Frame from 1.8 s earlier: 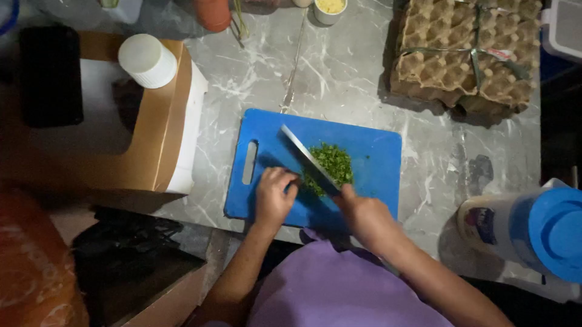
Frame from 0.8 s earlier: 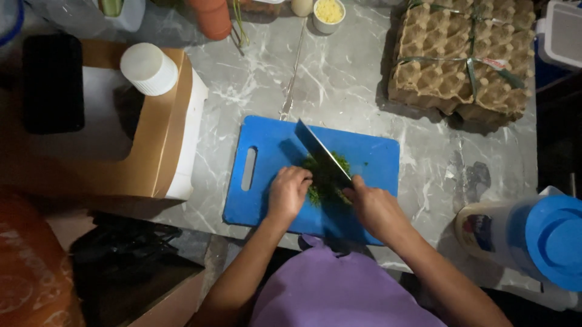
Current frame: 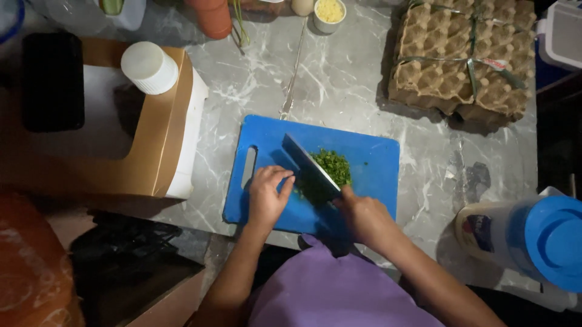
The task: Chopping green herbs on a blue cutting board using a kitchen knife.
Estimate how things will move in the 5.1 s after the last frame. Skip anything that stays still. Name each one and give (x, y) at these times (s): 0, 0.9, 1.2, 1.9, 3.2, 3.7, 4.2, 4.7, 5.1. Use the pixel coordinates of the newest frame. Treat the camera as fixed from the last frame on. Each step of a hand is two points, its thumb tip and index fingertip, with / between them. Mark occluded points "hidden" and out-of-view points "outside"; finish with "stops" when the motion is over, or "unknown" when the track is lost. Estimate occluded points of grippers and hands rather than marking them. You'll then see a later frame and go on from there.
steel cleaver knife: (318, 173) (341, 169) (369, 178) (329, 167) (329, 168) (326, 173) (325, 173) (334, 169) (332, 166)
left hand: (292, 176)/(293, 173) (302, 171)/(297, 159) (326, 165)/(315, 148) (310, 175)/(309, 169) (315, 206)/(297, 168) (313, 180)/(312, 178) (300, 186)/(293, 174) (311, 203)/(293, 169) (307, 175)/(307, 165)
right hand: (336, 205)/(344, 200) (346, 194)/(353, 190) (378, 192)/(378, 186) (346, 201)/(351, 196) (348, 205)/(353, 194) (344, 206)/(349, 198) (344, 207)/(350, 200) (355, 202)/(359, 190) (349, 200)/(360, 194)

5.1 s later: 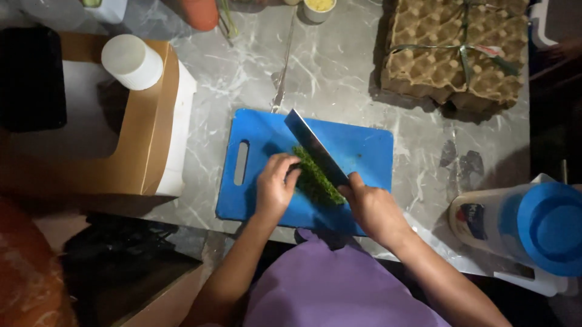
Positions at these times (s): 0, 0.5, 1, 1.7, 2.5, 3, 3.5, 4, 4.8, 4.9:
steel cleaver knife: (325, 159) (314, 169) (320, 165) (316, 159) (319, 157) (327, 165) (336, 160) (316, 168) (317, 160) (317, 161)
left hand: (300, 169)/(299, 159) (280, 176)/(277, 172) (282, 179)/(280, 172) (288, 171)/(283, 162) (279, 170)/(276, 163) (297, 160)/(289, 146) (325, 165)/(324, 154) (290, 183)/(286, 172) (290, 186)/(286, 182) (291, 184)/(287, 181)
right hand: (342, 193)/(353, 187) (333, 205)/(342, 198) (339, 199)/(348, 190) (335, 196)/(344, 185) (337, 192)/(346, 183) (340, 188)/(346, 185) (346, 185)/(352, 185) (335, 200)/(340, 193) (336, 195)/(342, 187) (337, 195)/(342, 188)

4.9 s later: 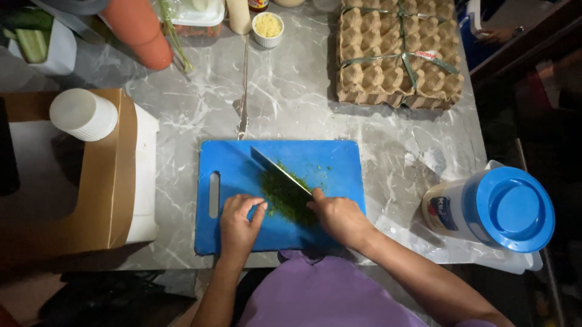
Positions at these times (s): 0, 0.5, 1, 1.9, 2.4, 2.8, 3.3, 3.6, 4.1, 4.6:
steel cleaver knife: (289, 177) (292, 175) (289, 186) (306, 178) (327, 187) (292, 175) (283, 187) (282, 188) (290, 175) (327, 165)
pile of chopped green herbs: (288, 195) (288, 195) (288, 195) (288, 195) (292, 188) (275, 194) stops
left hand: (266, 205)/(262, 203) (271, 208)/(268, 204) (269, 208)/(266, 203) (280, 209)/(266, 197) (318, 198)/(295, 162) (262, 200)/(251, 186) (274, 214)/(266, 211) (270, 212)/(262, 211) (259, 199)/(253, 193) (264, 166)/(266, 157)
right hand: (313, 208)/(317, 200) (316, 208)/(321, 197) (313, 216)/(319, 209) (320, 204)/(328, 199) (339, 204)/(340, 204) (315, 206)/(324, 200) (307, 217)/(315, 207) (306, 218)/(313, 209) (311, 204)/(320, 197) (341, 182)/(341, 182)

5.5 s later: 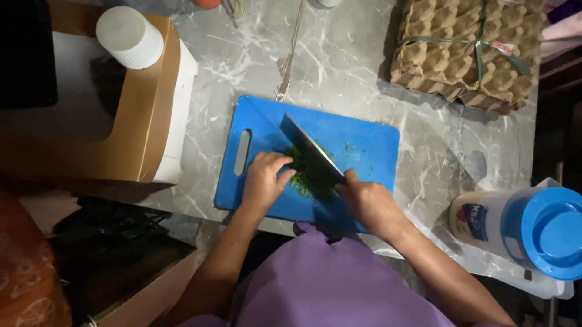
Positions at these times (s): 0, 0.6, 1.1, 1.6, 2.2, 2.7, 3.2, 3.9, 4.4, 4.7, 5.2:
steel cleaver knife: (318, 154) (312, 159) (314, 156) (316, 159) (314, 157) (318, 156) (387, 165) (317, 153) (305, 161) (303, 162) (310, 145)
left hand: (295, 171)/(292, 160) (283, 169)/(281, 164) (298, 191)/(292, 177) (291, 164)/(287, 162) (282, 173)/(276, 164) (294, 177)/(280, 147) (333, 214)/(317, 155) (297, 186)/(286, 162) (293, 178)/(292, 172) (273, 173)/(272, 169) (275, 174)/(268, 161)
right hand: (340, 191)/(347, 179) (333, 194)/(342, 188) (337, 194)/(345, 187) (335, 193)/(342, 186) (334, 195)/(344, 190) (337, 190)/(346, 181) (394, 185)/(390, 187) (335, 189)/(347, 181) (325, 197)/(334, 189) (325, 198)/(334, 192) (329, 180)/(340, 176)

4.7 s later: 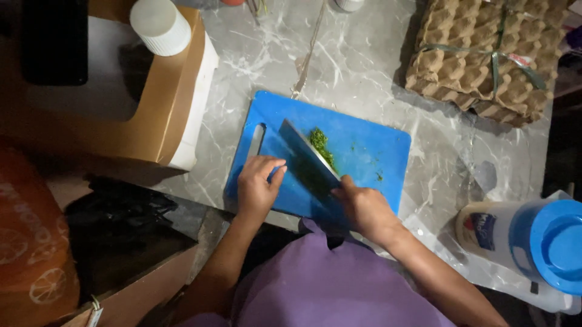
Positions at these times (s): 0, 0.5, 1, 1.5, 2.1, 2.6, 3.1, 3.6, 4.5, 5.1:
steel cleaver knife: (316, 158) (323, 141) (355, 139) (338, 145) (321, 148) (315, 161) (320, 157) (320, 150) (322, 151) (311, 155)
left hand: (286, 166)/(286, 162) (287, 168)/(281, 155) (296, 156)/(287, 139) (319, 164)/(316, 154) (296, 172)/(293, 161) (291, 181)/(286, 174) (298, 179)/(286, 157) (304, 164)/(304, 154) (295, 158)/(283, 142) (283, 166)/(279, 159)
right hand: (335, 195)/(344, 190) (340, 177)/(351, 175) (367, 158)/(368, 160) (358, 177)/(366, 172) (341, 188)/(352, 177) (336, 196)/(346, 190) (340, 191)/(348, 186) (338, 185)/(348, 181) (339, 186)/(350, 183) (330, 191)/(341, 188)

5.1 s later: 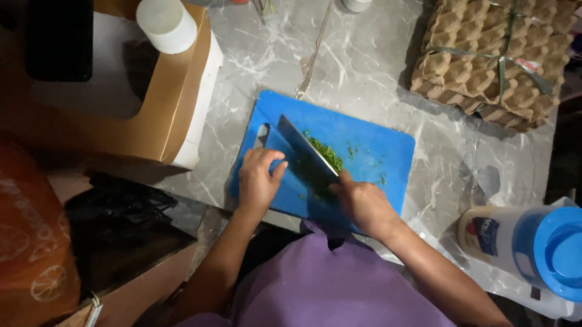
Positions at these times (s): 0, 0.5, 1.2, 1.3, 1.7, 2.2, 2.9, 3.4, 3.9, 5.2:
steel cleaver knife: (315, 154) (318, 156) (323, 148) (320, 151) (393, 165) (362, 155) (357, 148) (331, 149) (323, 154) (349, 149)
pile of chopped green herbs: (318, 168) (318, 168) (318, 168) (318, 168) (318, 168) (327, 159) (331, 157) (325, 160) (325, 160) (327, 165)
left hand: (286, 165)/(282, 157) (307, 192)/(299, 186) (303, 162)/(299, 159) (295, 159)/(292, 154) (290, 214)/(281, 162) (294, 209)/(285, 159) (335, 147)/(339, 138) (312, 170)/(309, 154) (306, 162)/(305, 158) (331, 146)/(334, 135)
right hand: (333, 191)/(344, 188) (335, 192)/(344, 188) (340, 185)/(350, 182) (338, 189)/(348, 184) (401, 188)/(398, 183) (361, 184)/(369, 187) (358, 173)/(362, 177) (346, 185)/(357, 182) (338, 191)/(348, 185) (360, 166)/(366, 162)

